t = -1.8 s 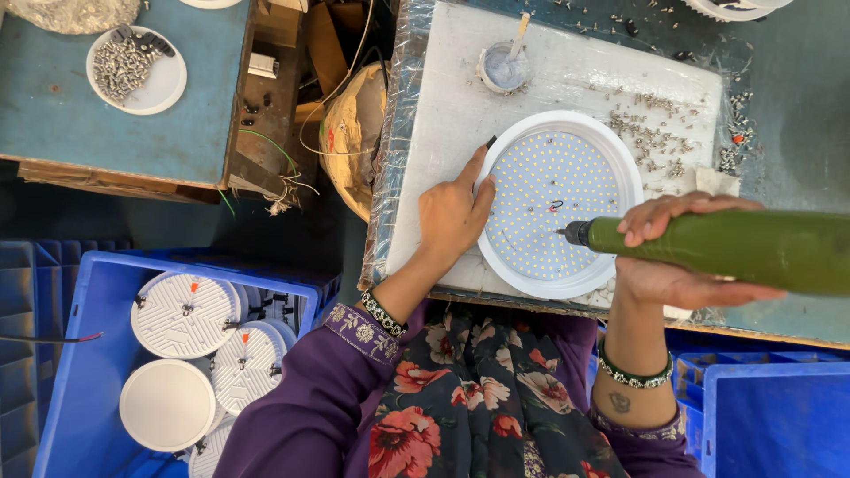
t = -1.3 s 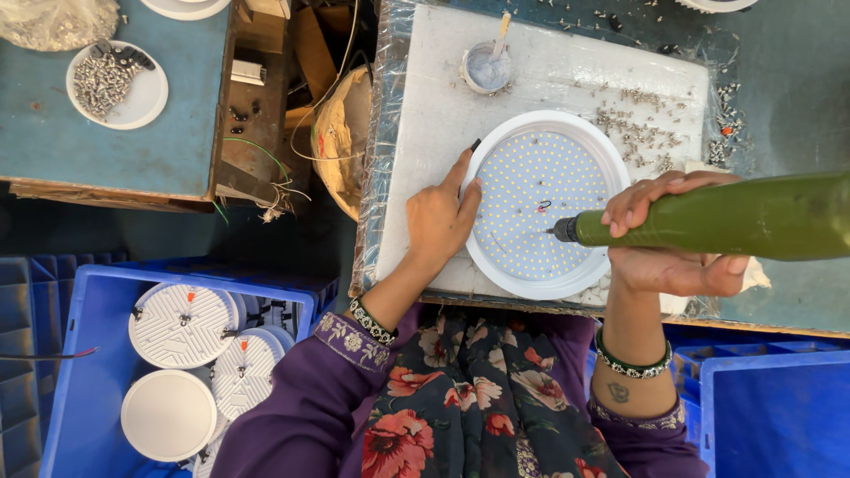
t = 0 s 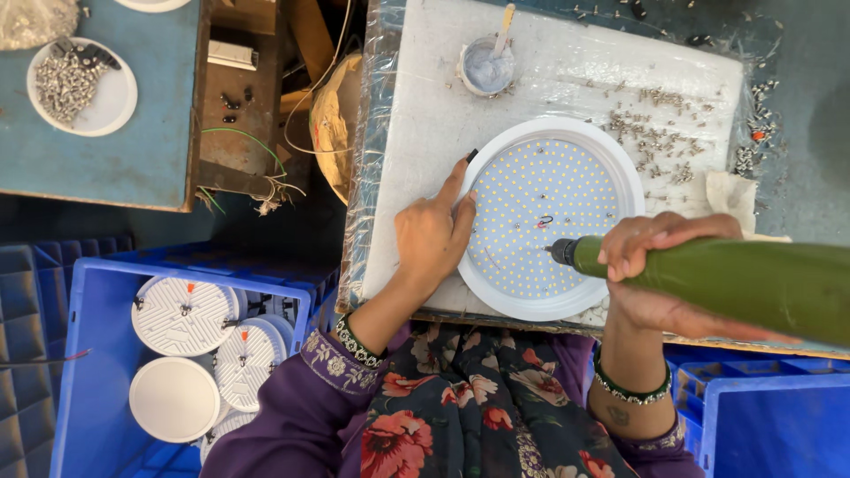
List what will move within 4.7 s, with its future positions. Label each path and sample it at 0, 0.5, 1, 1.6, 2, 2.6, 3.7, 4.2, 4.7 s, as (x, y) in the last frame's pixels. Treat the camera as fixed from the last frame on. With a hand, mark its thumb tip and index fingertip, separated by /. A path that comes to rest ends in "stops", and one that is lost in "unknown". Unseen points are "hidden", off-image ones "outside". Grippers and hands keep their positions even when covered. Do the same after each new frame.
green electric screwdriver: (730, 281) (719, 302) (682, 356) (637, 372) (622, 398) (727, 258) (721, 199) (751, 100) (717, 92)
left hand: (472, 198)/(461, 160) (475, 201)/(464, 163) (486, 226)/(478, 183) (479, 238)/(470, 195) (476, 240)/(467, 200) (474, 215)/(465, 174) (474, 208)/(462, 170) (473, 193)/(461, 157) (475, 203)/(464, 164)
right hand: (788, 353)/(671, 250) (764, 373)/(663, 261) (671, 390)/(717, 356) (716, 423)/(695, 421) (692, 439)/(653, 418) (800, 347)/(725, 231) (749, 261)/(665, 172) (801, 163)/(693, 89) (785, 145)/(669, 86)

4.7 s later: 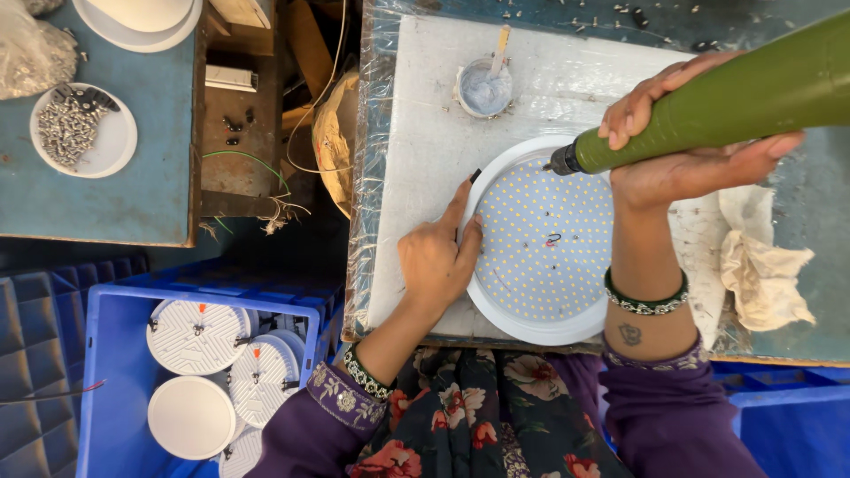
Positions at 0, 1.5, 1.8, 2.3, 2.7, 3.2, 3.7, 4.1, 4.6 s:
green electric screwdriver: (724, 106) (790, 187) (787, 197) (788, 212) (776, 234) (803, 190) (835, 194) (834, 164) (797, 218)
left hand: (478, 220)/(466, 180) (467, 187)/(453, 152) (468, 188)/(453, 153) (468, 189)/(454, 156) (468, 207)/(454, 174) (465, 184)/(452, 150) (459, 187)/(445, 152) (457, 193)/(444, 156) (450, 214)/(438, 177)
right hand: (799, 162)/(673, 99) (794, 245)/(688, 175) (796, 259)/(693, 184) (786, 268)/(712, 181) (663, 197)/(706, 201) (701, 169)/(734, 163) (723, 171)/(755, 171) (726, 154)/(750, 152) (695, 189)/(727, 191)

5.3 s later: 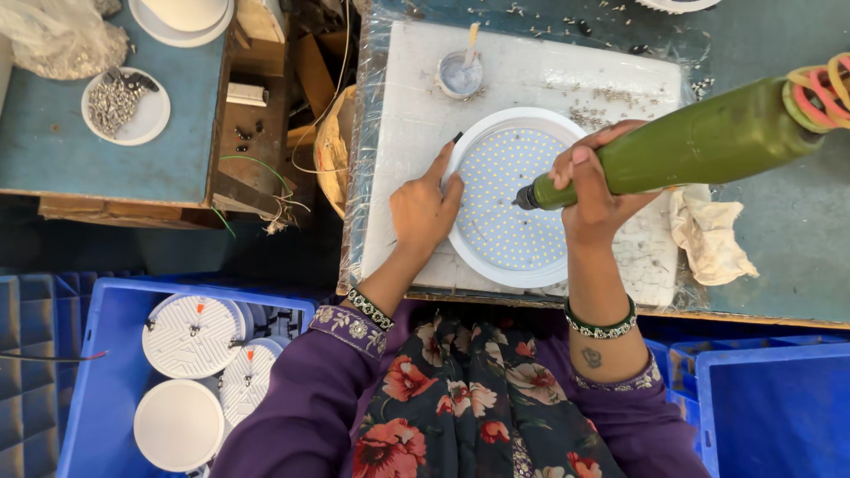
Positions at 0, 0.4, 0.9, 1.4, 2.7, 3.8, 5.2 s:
green electric screwdriver: (684, 146) (669, 149) (660, 149) (649, 158) (623, 159) (613, 184) (605, 197)
left hand: (457, 176)/(448, 143) (467, 178)/(459, 144) (467, 187)/(458, 153) (470, 179)/(462, 145) (477, 164)/(474, 144) (474, 178)/(469, 154) (479, 174)/(474, 156)
right hand: (585, 150)/(608, 142) (585, 148)/(607, 137) (574, 147)/(589, 143) (559, 150)/(575, 146) (528, 162)/(548, 149) (616, 241)/(539, 174) (601, 245)/(534, 176)

